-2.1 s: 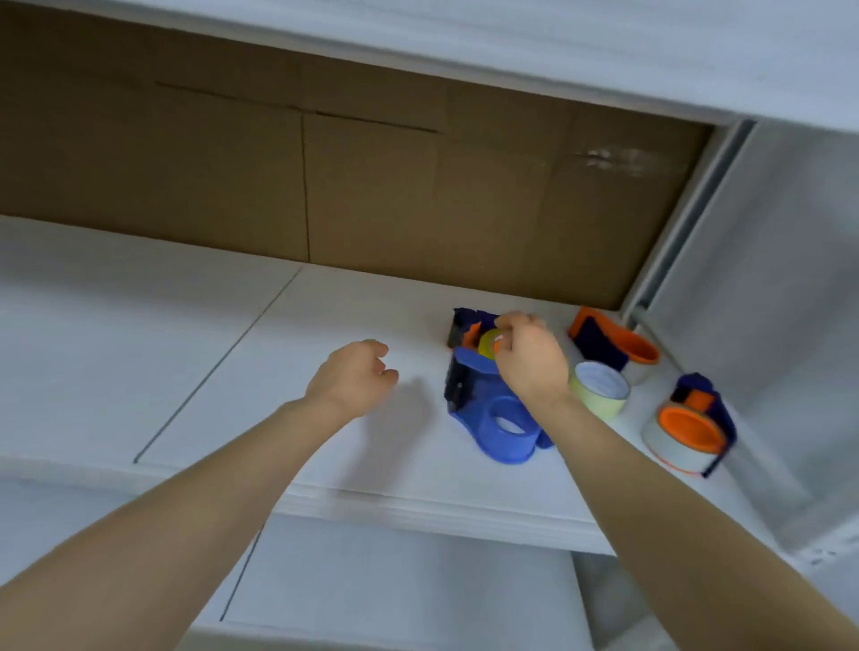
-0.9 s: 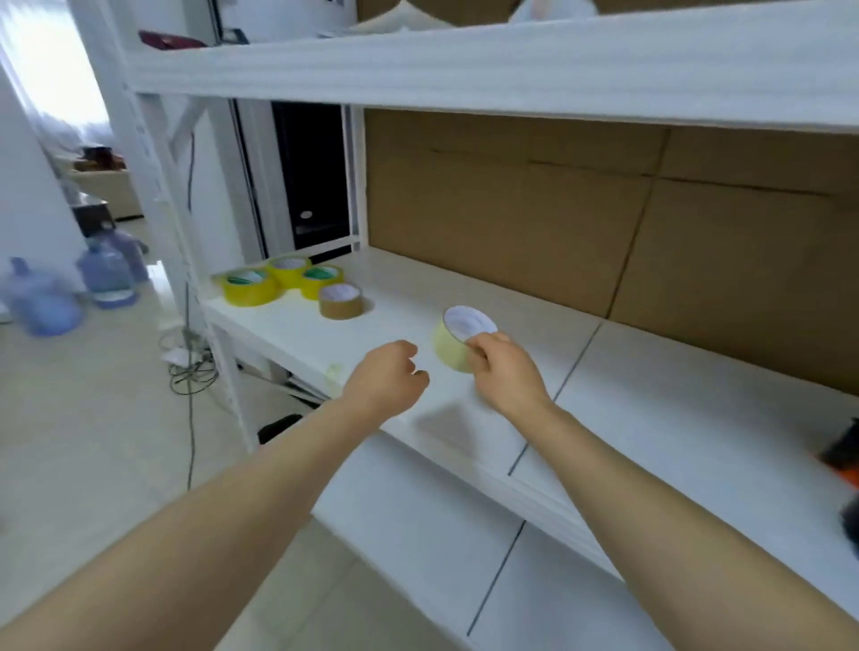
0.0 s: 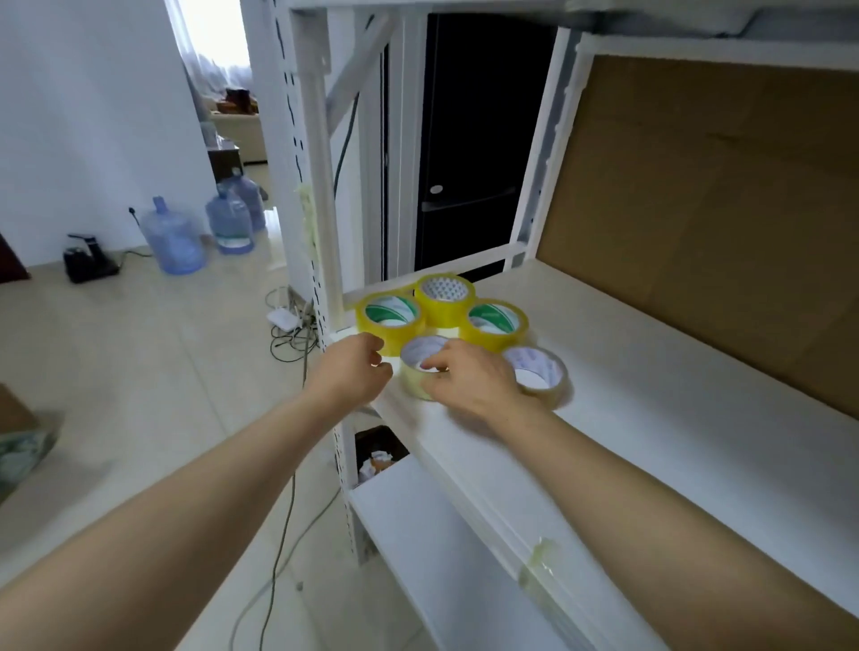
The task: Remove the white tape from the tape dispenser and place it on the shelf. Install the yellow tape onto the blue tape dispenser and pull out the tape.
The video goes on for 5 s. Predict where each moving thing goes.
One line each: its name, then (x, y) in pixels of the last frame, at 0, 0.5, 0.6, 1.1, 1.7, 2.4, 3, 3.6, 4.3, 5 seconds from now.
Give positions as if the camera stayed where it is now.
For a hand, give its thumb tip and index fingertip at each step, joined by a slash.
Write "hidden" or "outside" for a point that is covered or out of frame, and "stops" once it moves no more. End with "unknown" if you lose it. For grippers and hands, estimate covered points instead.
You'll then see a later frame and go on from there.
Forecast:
yellow tape roll with green-printed core: (493, 325) (495, 293) (500, 277) outside hidden hidden hidden hidden hidden hidden
left hand: (384, 362)/(379, 341) (382, 297)/(395, 286) (410, 288)/(419, 280) outside unknown
right hand: (431, 371)/(424, 378) (487, 306)/(489, 308) (488, 294)/(501, 284) outside unknown

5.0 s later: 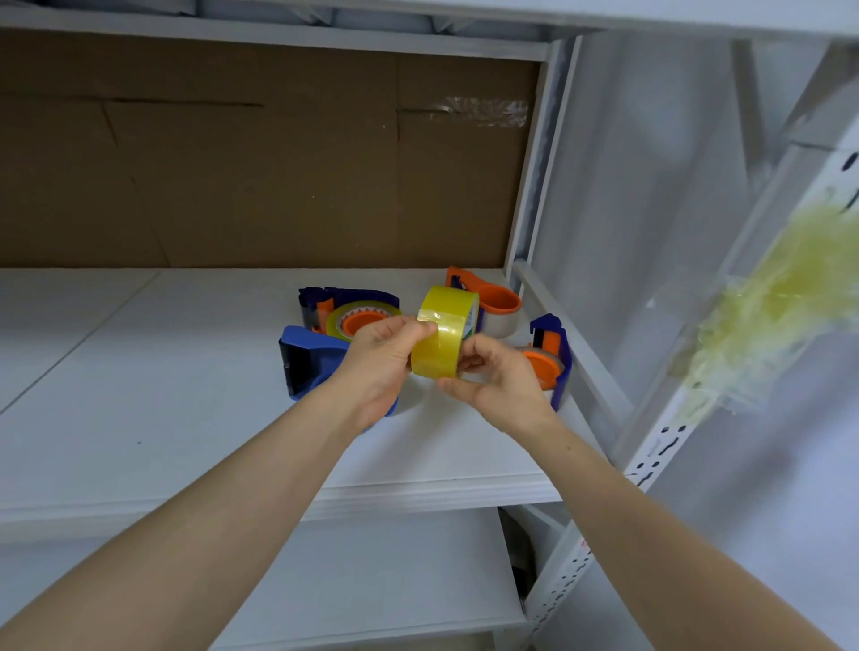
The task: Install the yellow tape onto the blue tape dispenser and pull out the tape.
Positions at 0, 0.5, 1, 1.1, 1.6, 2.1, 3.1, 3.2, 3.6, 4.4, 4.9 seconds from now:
yellow tape roll with green-printed core: (444, 332) (442, 335) (442, 337) (442, 341) (444, 357) (436, 360) (385, 405) (391, 405) (363, 399) (316, 398) (314, 406)
blue tape dispenser: (319, 362) (319, 362) (319, 362) (319, 362) (319, 362) (319, 362) (321, 381) (314, 386) (311, 386) (312, 371) (312, 373)
left hand: (433, 326)/(442, 327) (431, 332)/(427, 336) (438, 365)/(446, 323) (441, 366)/(446, 323) (456, 335)/(464, 327) (459, 341)/(454, 346) (343, 441)/(320, 392) (325, 448)/(310, 396) (292, 419)/(289, 373) (284, 360)/(276, 396) (290, 387)/(285, 409)
right hand: (435, 377)/(444, 360) (432, 367)/(445, 354) (454, 353)/(476, 318) (458, 341)/(470, 302) (465, 310)/(463, 303) (462, 303)/(457, 301) (408, 346)/(402, 353) (407, 345)/(403, 350) (368, 330)/(367, 340) (322, 346)/(336, 346) (340, 383)/(346, 385)

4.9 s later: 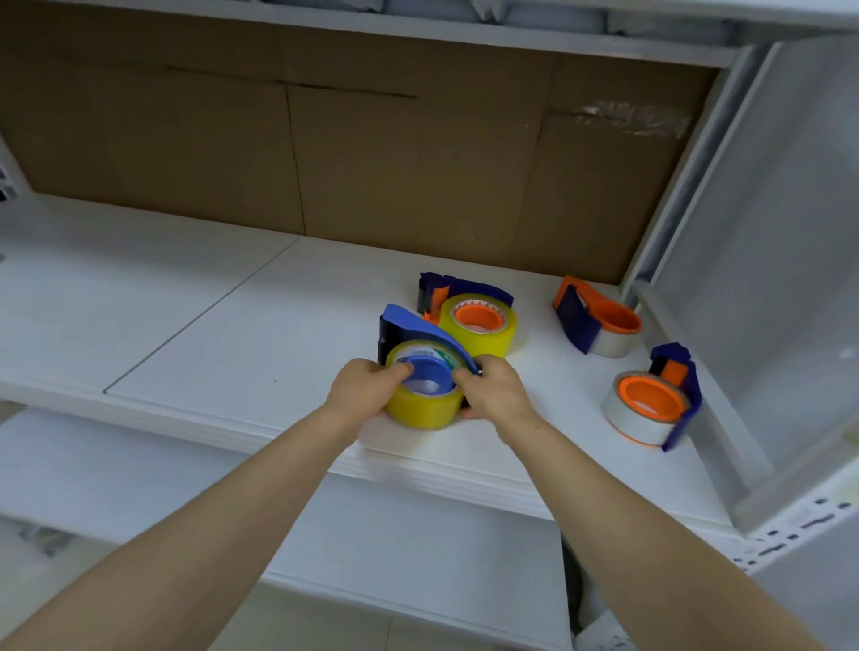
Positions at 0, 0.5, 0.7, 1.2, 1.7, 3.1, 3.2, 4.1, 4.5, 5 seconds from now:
yellow tape roll with green-printed core: (425, 384) (444, 366) (457, 363) (457, 353) (460, 360) (481, 365) (480, 364) (494, 377) (480, 371) (484, 371)
blue tape dispenser: (423, 353) (455, 332) (465, 326) (467, 319) (472, 324) (493, 343) (492, 342) (508, 355) (496, 343) (508, 332)
left hand: (410, 361)/(400, 380) (424, 324)/(440, 336) (447, 342)/(460, 347) (455, 344)/(464, 344) (460, 345)/(471, 340) (501, 339)/(498, 339) (501, 338)/(496, 338) (510, 346)/(517, 344) (496, 339)/(484, 351) (505, 343)/(478, 357)
right hand: (452, 367)/(456, 370) (477, 357)/(471, 366) (506, 340)/(507, 336) (476, 384)/(470, 359) (481, 372)/(478, 353) (517, 302)/(512, 298) (517, 304)/(513, 301) (528, 307)/(536, 305) (525, 320)/(525, 318) (535, 327)/(543, 341)

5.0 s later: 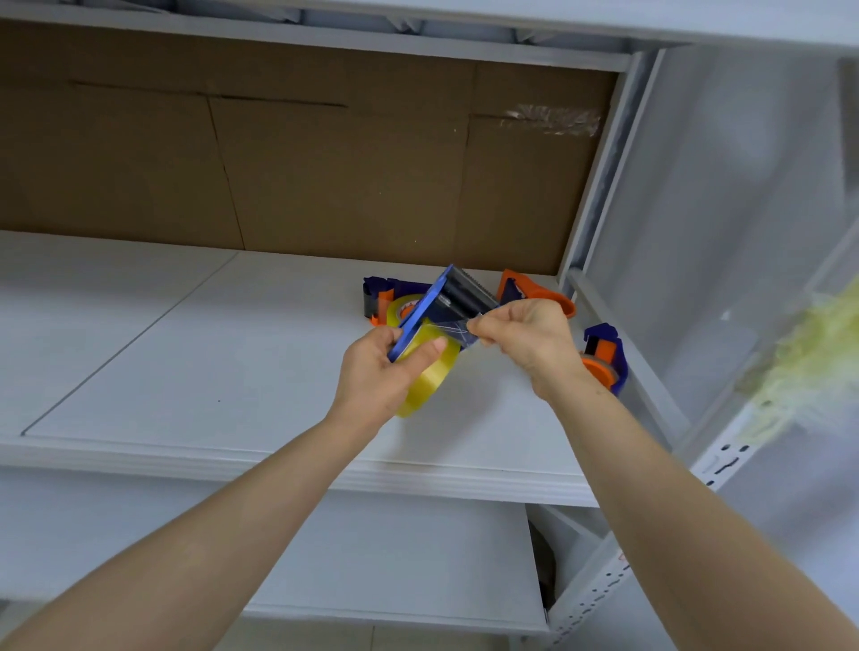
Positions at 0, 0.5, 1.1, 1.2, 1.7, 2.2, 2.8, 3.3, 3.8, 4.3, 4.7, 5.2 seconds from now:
yellow tape roll with green-printed core: (425, 366) (429, 370) (427, 379) (428, 381) (433, 367) (426, 353) (425, 338) (433, 347) (425, 331) (418, 347) (405, 345) (409, 345)
blue tape dispenser: (442, 326) (446, 333) (445, 350) (446, 356) (457, 346) (451, 335) (451, 324) (466, 328) (460, 317) (452, 323) (443, 321) (451, 317)
left hand: (442, 338)/(418, 353) (445, 332)/(418, 354) (463, 331)/(420, 358) (469, 332)/(425, 367) (449, 336)/(452, 347) (465, 300)/(448, 330) (453, 291)/(417, 328) (448, 308)/(447, 331) (459, 291)/(419, 323) (446, 293)/(409, 333) (433, 291)/(397, 334) (422, 298)/(381, 340)
right hand: (469, 320)/(477, 332) (477, 321)/(479, 330) (489, 288)/(494, 293) (486, 277)/(493, 282) (500, 260)/(504, 265) (501, 257)/(507, 260) (490, 233)/(493, 242) (510, 233)/(511, 241) (527, 213)/(533, 223) (524, 221)/(528, 227) (529, 210)/(534, 225) (455, 292)/(441, 293)

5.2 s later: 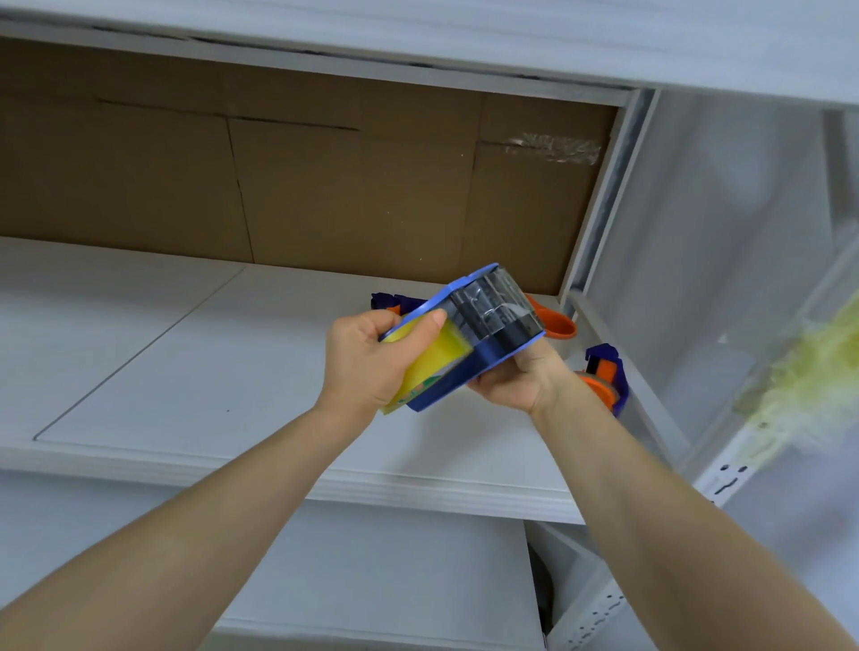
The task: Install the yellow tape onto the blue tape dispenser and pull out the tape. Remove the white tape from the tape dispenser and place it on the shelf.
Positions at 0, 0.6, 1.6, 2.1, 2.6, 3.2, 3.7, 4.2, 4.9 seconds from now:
yellow tape roll with green-printed core: (424, 360) (407, 376) (367, 363) (339, 366) (353, 377) stops
blue tape dispenser: (464, 334) (442, 349) (391, 339) (349, 343) (362, 354) stops
orange and navy tape dispenser: (601, 380) (601, 380) (601, 380) (601, 380) (601, 380) (593, 382) (525, 313) (491, 318) (511, 344)
white tape roll with dotted core: (571, 407) (571, 407) (571, 407) (571, 407) (571, 407) (577, 404) (520, 341) (509, 351) (557, 364)
left hand: (434, 315)/(396, 354) (417, 315)/(397, 355) (335, 293)/(369, 345) (326, 350)/(316, 367) (328, 365)/(308, 383) (454, 344)/(452, 314) (516, 303)/(506, 326) (509, 336)/(493, 324) (508, 340)/(510, 337)
right hand: (465, 310)/(450, 311) (474, 273)/(452, 297) (392, 375)/(394, 368) (361, 360)/(381, 349) (380, 378)/(382, 357) (561, 425)/(591, 393) (500, 363)/(515, 354) (479, 372)/(494, 355) (525, 372)/(527, 351)

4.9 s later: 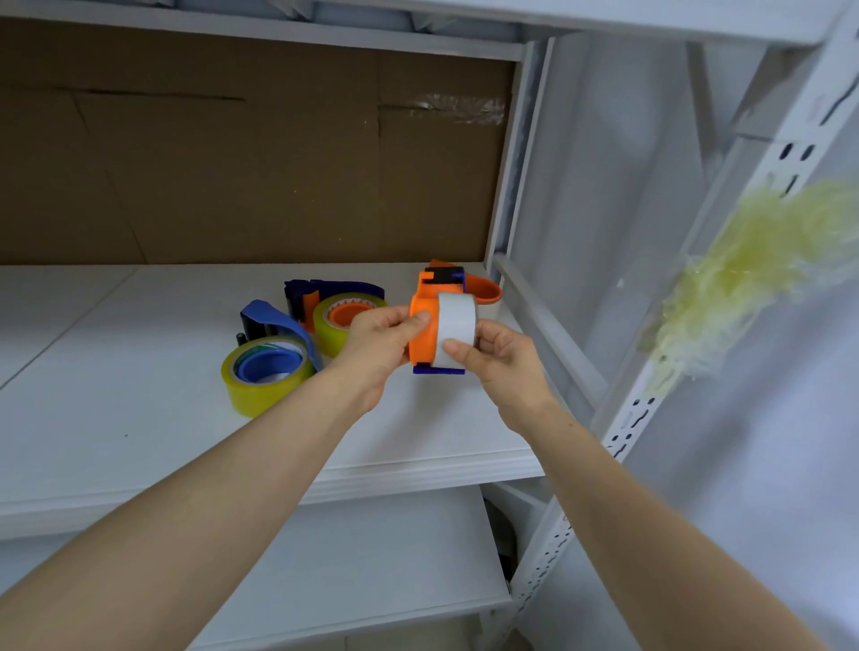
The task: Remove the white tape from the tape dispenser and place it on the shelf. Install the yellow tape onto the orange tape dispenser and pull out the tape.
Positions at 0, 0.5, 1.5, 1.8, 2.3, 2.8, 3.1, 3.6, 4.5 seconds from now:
orange and navy tape dispenser: (435, 315) (428, 335) (453, 348) (453, 348) hidden hidden hidden hidden hidden
white tape roll with dotted core: (455, 330) (536, 337) (330, 295) outside outside outside outside outside outside
left hand: (425, 312)/(428, 308) (413, 310)/(409, 306) (284, 365)/(281, 332) outside outside outside outside outside outside
right hand: (446, 343)/(446, 321) (569, 320)/(556, 324) (339, 319)/(322, 296) (13, 364)/outside outside outside outside outside outside

